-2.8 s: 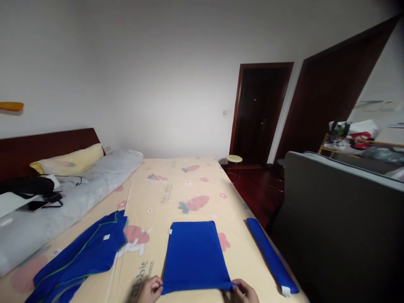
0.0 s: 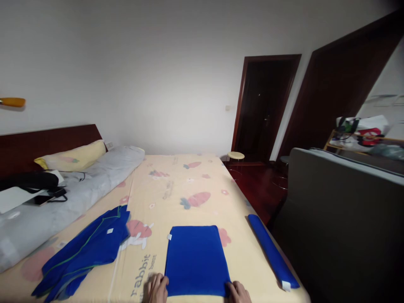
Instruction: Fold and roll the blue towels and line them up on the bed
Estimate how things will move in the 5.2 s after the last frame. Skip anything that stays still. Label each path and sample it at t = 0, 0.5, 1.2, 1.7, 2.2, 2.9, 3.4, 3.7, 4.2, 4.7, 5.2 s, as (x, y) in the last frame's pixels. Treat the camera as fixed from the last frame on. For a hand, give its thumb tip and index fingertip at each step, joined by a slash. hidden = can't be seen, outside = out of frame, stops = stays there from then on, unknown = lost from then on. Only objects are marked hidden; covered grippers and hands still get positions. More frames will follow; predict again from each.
blue towel with white tag: (196, 261) (196, 261) (196, 260) (195, 252) (196, 251) (195, 253) (193, 270) (193, 269) (193, 268) (193, 271) (193, 272)
left hand: (160, 290)/(168, 285) (189, 298)/(195, 285) (163, 291)/(172, 280) (172, 269)/(177, 260) (171, 280)/(176, 264) (165, 277)/(173, 270) (160, 288)/(167, 279) (169, 285)/(175, 269) (169, 296)/(177, 274) (162, 296)/(172, 277) (166, 283)/(172, 266)

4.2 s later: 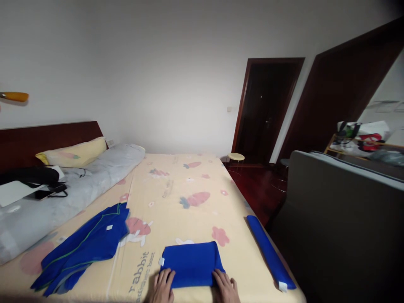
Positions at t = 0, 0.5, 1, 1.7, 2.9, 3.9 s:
blue towel with white tag: (191, 266) (191, 269) (191, 270) (190, 266) (187, 254) (185, 247)
left hand: (167, 293)/(175, 272) (160, 292)/(170, 274) (164, 279)/(170, 263) (161, 281)/(169, 265) (177, 265)/(182, 247) (164, 267)/(170, 250)
right hand: (220, 293)/(210, 272) (220, 282)/(214, 273) (213, 274)/(209, 263) (217, 274)/(209, 263) (196, 260)/(189, 244) (205, 240)/(202, 234)

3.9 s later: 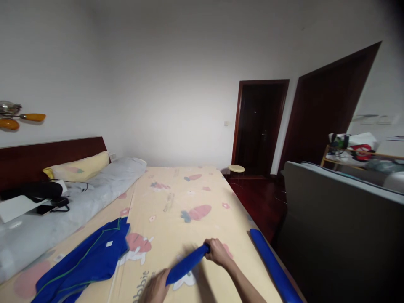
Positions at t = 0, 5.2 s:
blue towel with white tag: (187, 264) (256, 261)
blue towel with green trim: (84, 260) (87, 209)
left hand: (165, 288)/(171, 269) (83, 195)/(88, 190)

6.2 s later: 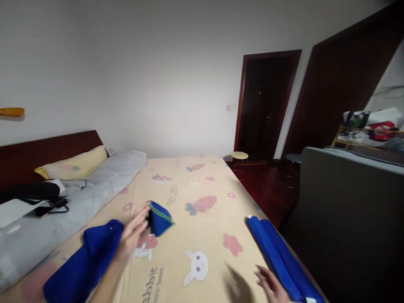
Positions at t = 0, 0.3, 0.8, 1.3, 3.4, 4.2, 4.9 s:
blue towel with green trim: (158, 219) (211, 267) (211, 272) (211, 277) (198, 244) (201, 252) (201, 258)
left hand: (146, 221)/(149, 209) (195, 277)/(197, 268) (203, 296)/(201, 295) outside (140, 245)/(139, 249) unknown

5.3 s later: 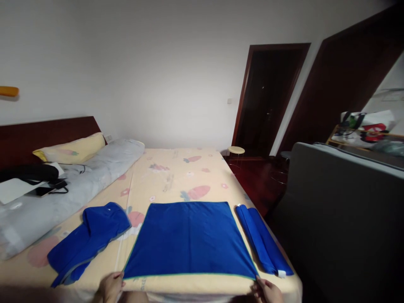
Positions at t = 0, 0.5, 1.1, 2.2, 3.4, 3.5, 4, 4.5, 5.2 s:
left hand: (120, 271)/(122, 274) (119, 275)/(121, 278) (149, 261)/(148, 257) unknown

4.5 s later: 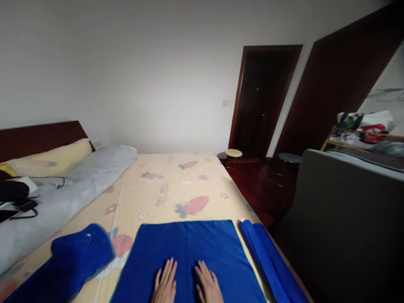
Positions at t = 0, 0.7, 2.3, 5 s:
left hand: (170, 283)/(175, 264) (153, 266)/(153, 253) (155, 233)/(151, 224) (190, 224)/(189, 220)
right hand: (200, 286)/(195, 268) (224, 263)/(225, 250) (218, 230)/(223, 221) unknown

